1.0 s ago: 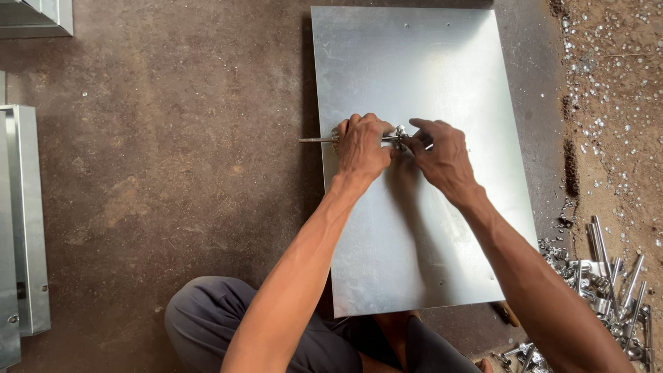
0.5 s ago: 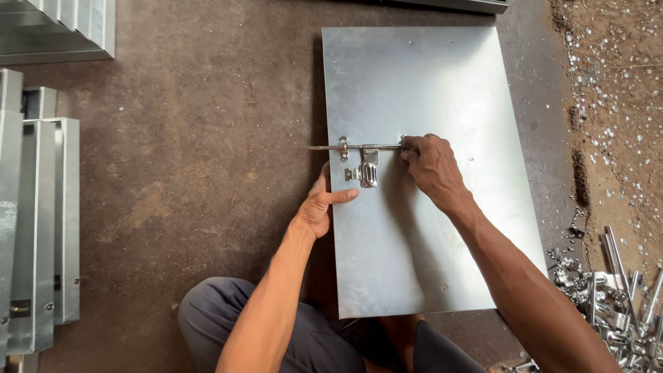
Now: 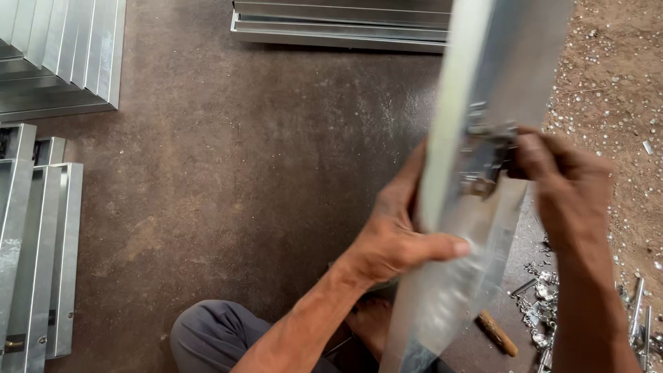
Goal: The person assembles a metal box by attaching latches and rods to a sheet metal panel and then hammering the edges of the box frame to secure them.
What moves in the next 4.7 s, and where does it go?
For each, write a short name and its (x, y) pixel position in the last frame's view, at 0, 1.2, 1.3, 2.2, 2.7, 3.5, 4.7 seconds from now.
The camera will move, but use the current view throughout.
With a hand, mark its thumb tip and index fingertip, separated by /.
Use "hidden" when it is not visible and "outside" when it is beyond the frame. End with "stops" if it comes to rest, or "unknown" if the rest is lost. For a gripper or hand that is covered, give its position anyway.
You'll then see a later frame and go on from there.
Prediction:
rectangular sheet metal panel with folded rim: (479, 176) (399, 192) (396, 185) (365, 149) (353, 168) (357, 156) (379, 169)
chrome sliding bolt latch: (487, 157) (453, 281) (449, 275) (392, 234) (391, 275) (397, 265) (403, 277)
ball-peen hammer with wooden handle: (492, 329) (492, 329) (492, 329) (498, 317) (501, 312) (461, 191) (467, 190)
left hand: (464, 252)/(447, 130) (384, 235)/(393, 230) (378, 226)/(390, 219) (350, 182)/(366, 178) (346, 206)/(361, 203) (349, 201)/(365, 197) (362, 201)/(377, 199)
right hand: (530, 141)/(521, 129) (459, 233)/(426, 226) (459, 234)/(428, 228) (426, 219)/(435, 213) (519, 343)/(523, 341) (458, 242)/(454, 260) (464, 256)/(482, 239)

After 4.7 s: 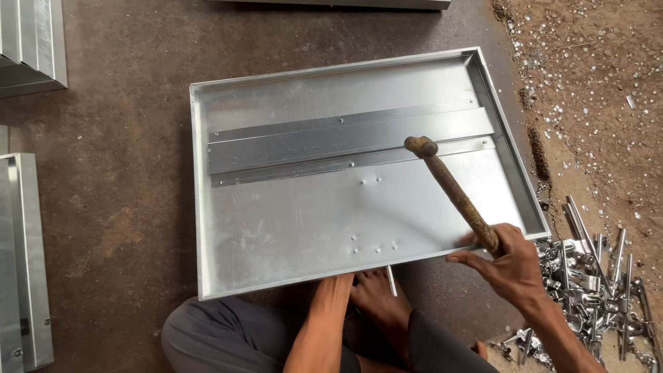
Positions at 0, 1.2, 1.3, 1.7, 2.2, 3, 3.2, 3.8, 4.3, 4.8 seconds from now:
rectangular sheet metal panel with folded rim: (357, 171) (373, 155) (372, 158) (372, 156) (367, 156) (379, 148) (376, 139) (386, 141) (380, 130) (459, 134)
chrome sliding bolt latch: (392, 280) hidden hidden hidden hidden (414, 261) (414, 261) (414, 261) (414, 261) (478, 213)
ball-peen hammer with wooden handle: (454, 193) (497, 174) (493, 174) (493, 169) (485, 178) (452, 193) (433, 185) (440, 211) (457, 258) (462, 304)
right hand: (453, 260)/(470, 239) (472, 230)/(489, 220) (472, 230)/(488, 219) (475, 228)/(491, 219) (467, 235)/(483, 224) (456, 249)/(453, 259) (443, 237)/(448, 259) (462, 251)/(454, 267) (471, 296)/(469, 306) (533, 193)/(652, 174)

